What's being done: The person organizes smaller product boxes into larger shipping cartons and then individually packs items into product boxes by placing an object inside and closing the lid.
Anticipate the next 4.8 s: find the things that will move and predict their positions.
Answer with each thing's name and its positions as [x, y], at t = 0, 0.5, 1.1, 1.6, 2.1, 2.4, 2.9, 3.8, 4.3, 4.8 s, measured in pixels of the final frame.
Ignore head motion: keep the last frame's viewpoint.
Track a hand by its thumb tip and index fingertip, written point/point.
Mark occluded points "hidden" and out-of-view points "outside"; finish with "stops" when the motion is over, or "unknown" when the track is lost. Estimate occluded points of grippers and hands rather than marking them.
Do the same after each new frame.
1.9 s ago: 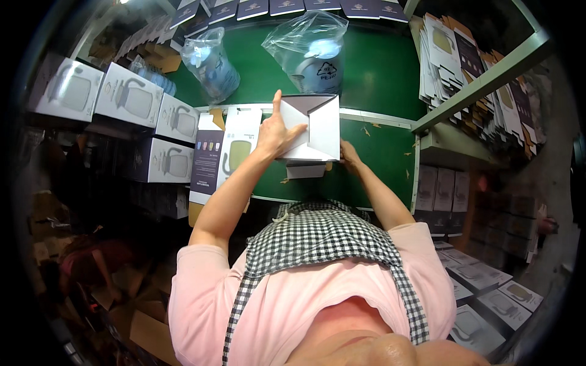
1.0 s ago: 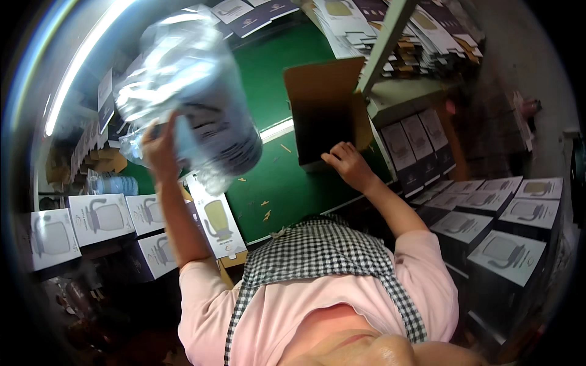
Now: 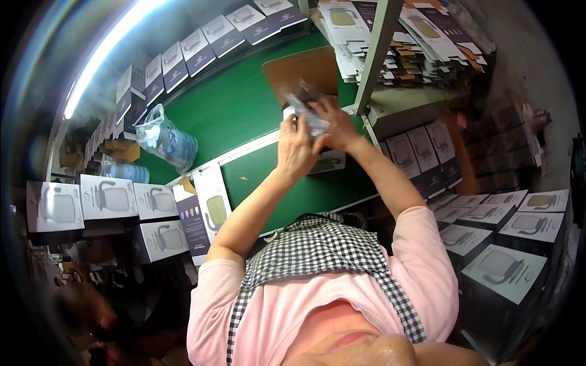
purple and white vacuum flask box: [313, 124] [308, 133] [310, 141] [308, 139] [307, 143] [307, 141] [307, 141] [314, 143] [322, 99] [271, 118]
left hand: [327, 135]/[299, 106] [328, 133]/[315, 113] [291, 152]/[286, 132] [298, 161]/[294, 141] [299, 159]/[292, 138] [315, 157]/[316, 150] [302, 130]/[291, 119] [296, 129]/[287, 119] [324, 106]/[306, 94] [236, 214]/[219, 213]
right hand: [312, 132]/[316, 99] [354, 79]/[342, 81] [331, 153]/[325, 129] [330, 161]/[324, 132] [326, 163]/[324, 158] [328, 168]/[325, 165] [321, 165]/[322, 156] [318, 159]/[320, 157] [356, 96]/[360, 86] [316, 127]/[318, 111]

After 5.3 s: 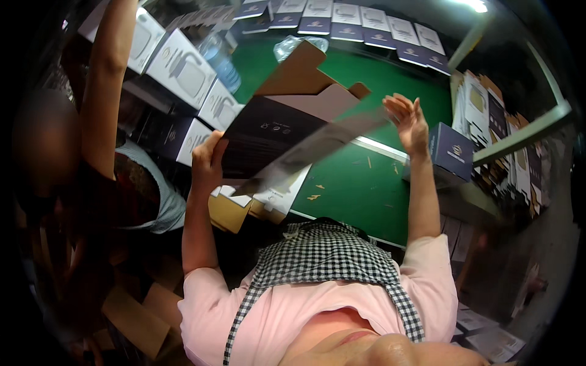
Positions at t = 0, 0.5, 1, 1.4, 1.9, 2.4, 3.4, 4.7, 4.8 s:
purple and white vacuum flask box: [284, 133] [389, 168] [447, 196] [391, 183] [370, 165] [337, 158] [390, 192] [395, 166] [395, 175]
blue flask in clear plastic bag: [298, 49] [298, 49] [298, 49] [298, 49] [298, 49] [298, 49] [394, 120] [381, 149] [375, 167]
left hand: [224, 139]/[225, 136] [346, 113]/[350, 115] [358, 152]/[354, 117] [364, 153]/[340, 125] [340, 133]/[327, 111] [300, 128]/[292, 115] [373, 94]/[374, 72] [390, 163]/[378, 141] [374, 154]/[367, 143]
right hand: [420, 101]/[395, 95] [377, 62]/[347, 62] [455, 90]/[438, 79] [349, 138]/[380, 105] [349, 151]/[354, 136] [371, 154]/[365, 157] [364, 187]/[362, 178] [435, 135]/[422, 125] [423, 167]/[405, 153]

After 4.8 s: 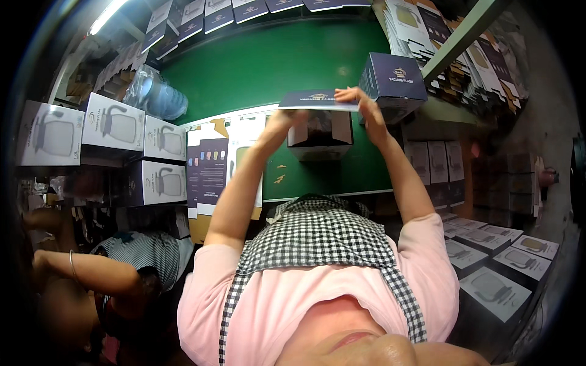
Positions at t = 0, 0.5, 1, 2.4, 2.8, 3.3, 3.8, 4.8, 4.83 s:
purple and white vacuum flask box: [320, 128] [316, 124] [317, 125] [329, 127] [400, 124] [404, 117] stops
purple and white vacuum flask box: [225, 168] [225, 168] [225, 168] [225, 168] [225, 168] [221, 170] [263, 156] [245, 132] [251, 130]
left hand: [310, 113]/[303, 106] [297, 140]/[294, 115] [302, 151]/[298, 128] [317, 130]/[303, 111] [394, 141]/[374, 112] [262, 180]/[252, 170] [192, 130]/[203, 120] [211, 115]/[227, 111] [216, 113]/[230, 113]
right hand: [361, 106]/[339, 100] [332, 149]/[330, 125] [331, 152]/[328, 126] [349, 140]/[365, 127] [430, 141]/[431, 136] [349, 142]/[357, 126] [331, 17]/[272, 29] [278, 67]/[284, 13] [278, 67]/[282, 14]

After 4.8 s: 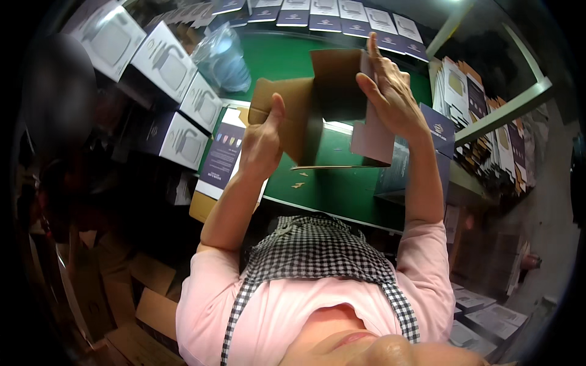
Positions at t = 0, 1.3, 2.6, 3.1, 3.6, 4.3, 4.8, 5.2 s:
purple and white vacuum flask box: [331, 112] [305, 132] [335, 73] [388, 102] [392, 112] [367, 117] [364, 118] [360, 123]
blue flask in clear plastic bag: [225, 61] [225, 61] [231, 62] [319, 70] [353, 124] [359, 118] hidden hidden
left hand: [281, 93]/[287, 101] [259, 99]/[258, 92] [240, 66]/[229, 66] [276, 41]/[277, 20] [338, 130]/[342, 106] [368, 132]/[360, 111] [329, 135]/[328, 106] [327, 147]/[329, 129]
right hand: [353, 79]/[370, 38] [291, 153]/[288, 110] [348, 152]/[347, 142] [346, 160]/[346, 151] [354, 161]/[360, 148] [408, 87]/[412, 94] [351, 153]/[358, 126] [347, 158]/[356, 127]

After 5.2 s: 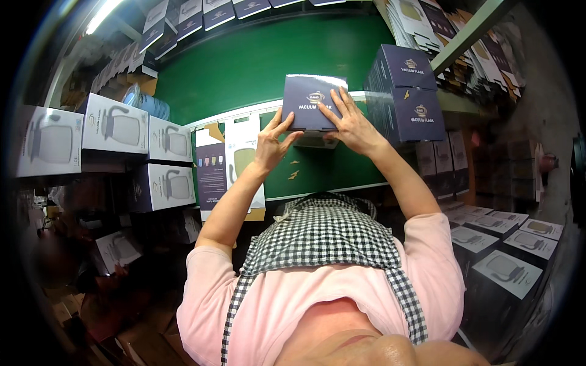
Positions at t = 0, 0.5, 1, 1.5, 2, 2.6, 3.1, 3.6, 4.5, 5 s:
purple and white vacuum flask box: [316, 109] [314, 109] [321, 108] [321, 110] [321, 109] [321, 109] [319, 109] [319, 109] [319, 135] [416, 163]
left hand: [300, 134]/[294, 114] [293, 120]/[284, 104] [328, 133]/[326, 122] [305, 93]/[294, 91] [303, 90]/[295, 88] [299, 90]/[292, 89] [296, 91]/[291, 89] [297, 92]/[291, 89] [298, 123]/[289, 110] [391, 158]/[385, 133]
right hand: [325, 136]/[320, 102] [318, 134]/[319, 102] [335, 141]/[337, 144] [327, 140]/[325, 124] [327, 135]/[326, 125] [330, 139]/[328, 130] [330, 135]/[327, 129] [335, 136]/[332, 131] [329, 167]/[363, 145] [410, 187]/[429, 183]

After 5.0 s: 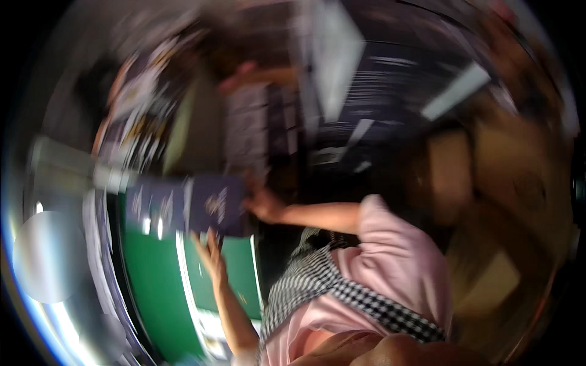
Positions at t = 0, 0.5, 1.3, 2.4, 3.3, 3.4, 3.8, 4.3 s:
purple and white vacuum flask box: [218, 205] [221, 210] [210, 230] hidden hidden hidden hidden hidden
large brown shipping carton with logo: hidden [519, 162] [519, 162] [519, 162] [529, 158] [527, 159] [536, 120] [533, 155]
left hand: [209, 239]/[194, 233] [210, 191]/[210, 184] [251, 204]/[249, 197] [495, 186]/[498, 164] [485, 97]/[474, 97] [482, 94]/[480, 102] [473, 89]/[472, 97] [472, 106]/[475, 96]
right hand: [241, 213]/[240, 184] [233, 212]/[244, 191] [228, 219]/[229, 201] [532, 292]/[538, 296] unknown

